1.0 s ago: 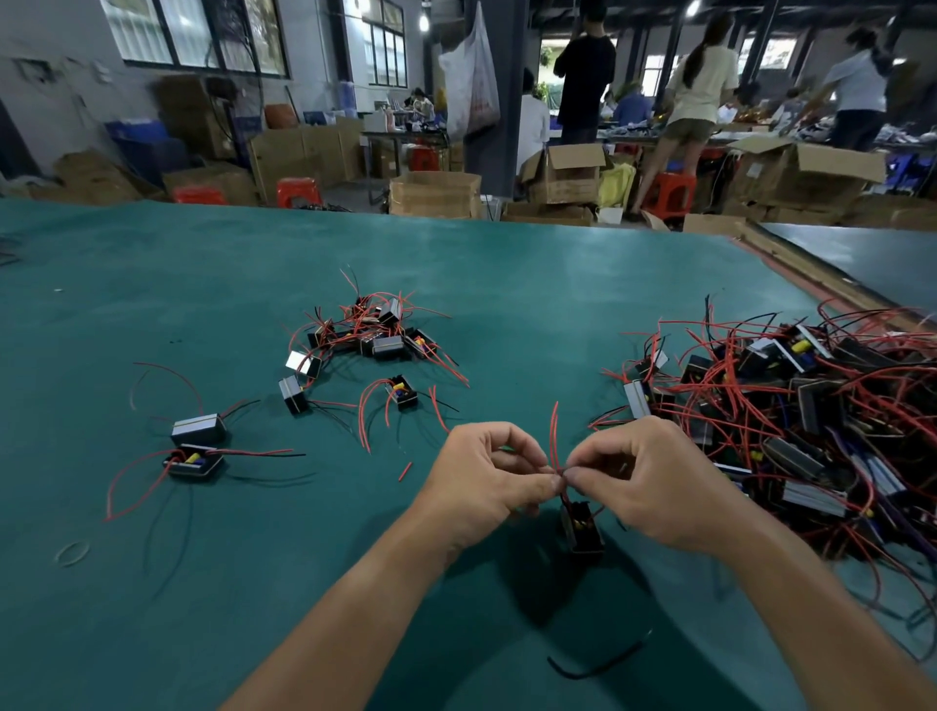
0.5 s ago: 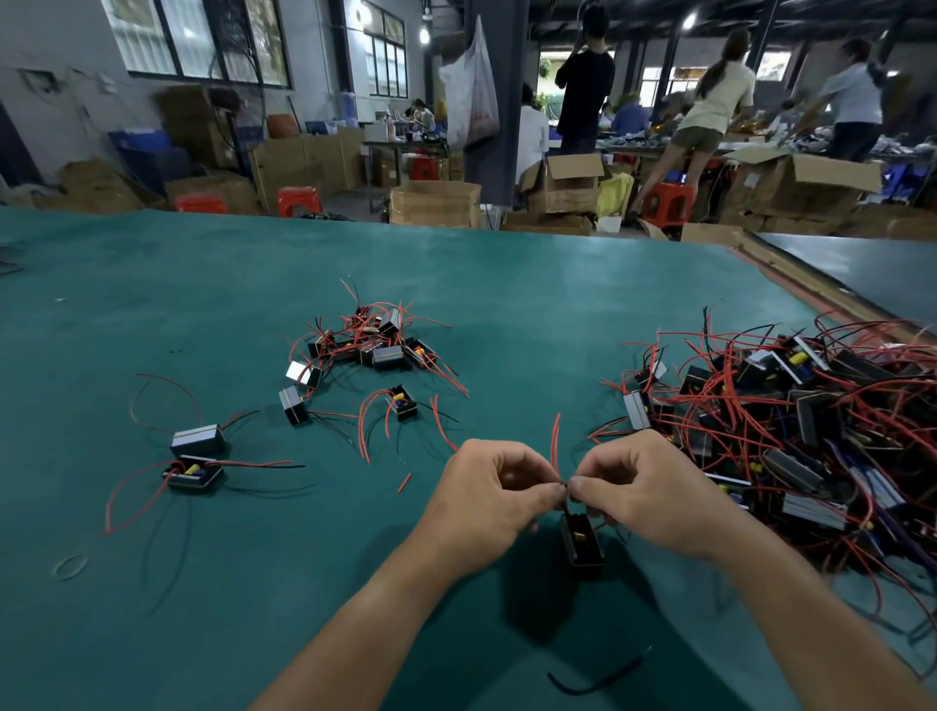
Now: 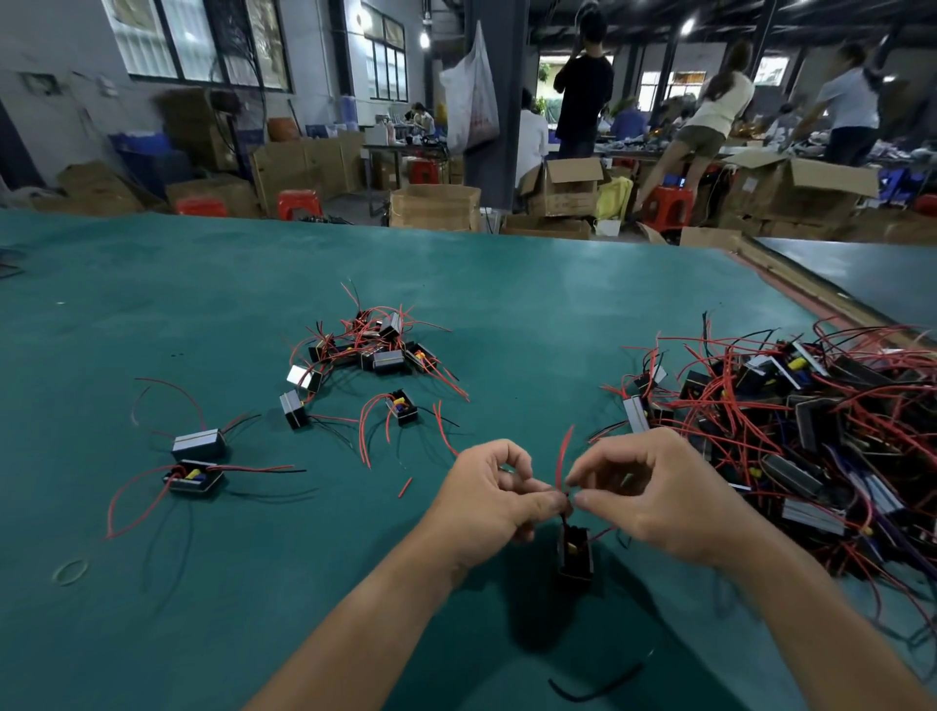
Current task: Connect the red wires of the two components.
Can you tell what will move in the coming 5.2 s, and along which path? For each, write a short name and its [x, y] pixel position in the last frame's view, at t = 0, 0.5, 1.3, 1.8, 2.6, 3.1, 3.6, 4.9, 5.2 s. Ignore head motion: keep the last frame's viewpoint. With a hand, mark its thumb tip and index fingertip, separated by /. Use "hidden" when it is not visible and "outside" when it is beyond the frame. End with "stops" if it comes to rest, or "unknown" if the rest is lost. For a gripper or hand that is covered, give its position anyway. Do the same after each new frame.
small black electronic module with red wires: [575, 553] [570, 568] [571, 563] [569, 558] [574, 553] [561, 564] [557, 566] [548, 558] [564, 561]
left hand: [560, 503]/[526, 479] [556, 513]/[525, 480] [562, 504]/[525, 485] [561, 494]/[525, 480] [566, 487]/[568, 490] [567, 497]/[567, 501] [567, 496]/[574, 499] [557, 479]/[562, 485] [560, 492]/[555, 489]
right hand: [573, 497]/[571, 497] [564, 496]/[566, 500] [567, 503]/[570, 502] [568, 490]/[567, 499] [567, 486]/[572, 500] [568, 485]/[580, 503] [572, 478]/[587, 507] [552, 515]/[563, 521] [580, 491]/[586, 503]

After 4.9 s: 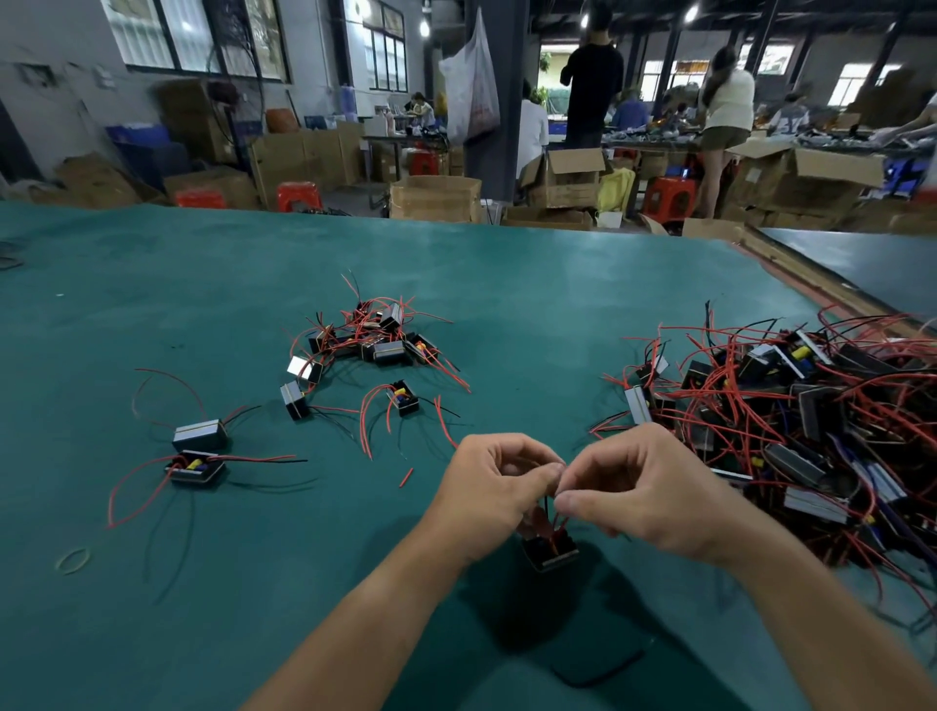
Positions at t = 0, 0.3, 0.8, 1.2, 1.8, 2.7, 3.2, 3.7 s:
small black electronic module with red wires: [549, 547] [566, 550] [572, 553] [572, 560] [585, 562] [587, 561] [590, 556] [543, 517]
left hand: [558, 469]/[564, 475] [561, 481]/[556, 478] [557, 482]/[559, 495] [548, 527]/[570, 501] [558, 476]/[542, 475] [559, 479]/[583, 481] [571, 509]/[581, 511] [501, 467]/[502, 449]
right hand: [554, 504]/[564, 510] [581, 480]/[587, 492] [572, 478]/[574, 483] [570, 485]/[575, 491] [572, 492]/[573, 488] [573, 483]/[576, 483] [569, 485]/[577, 489] [609, 426]/[605, 431]

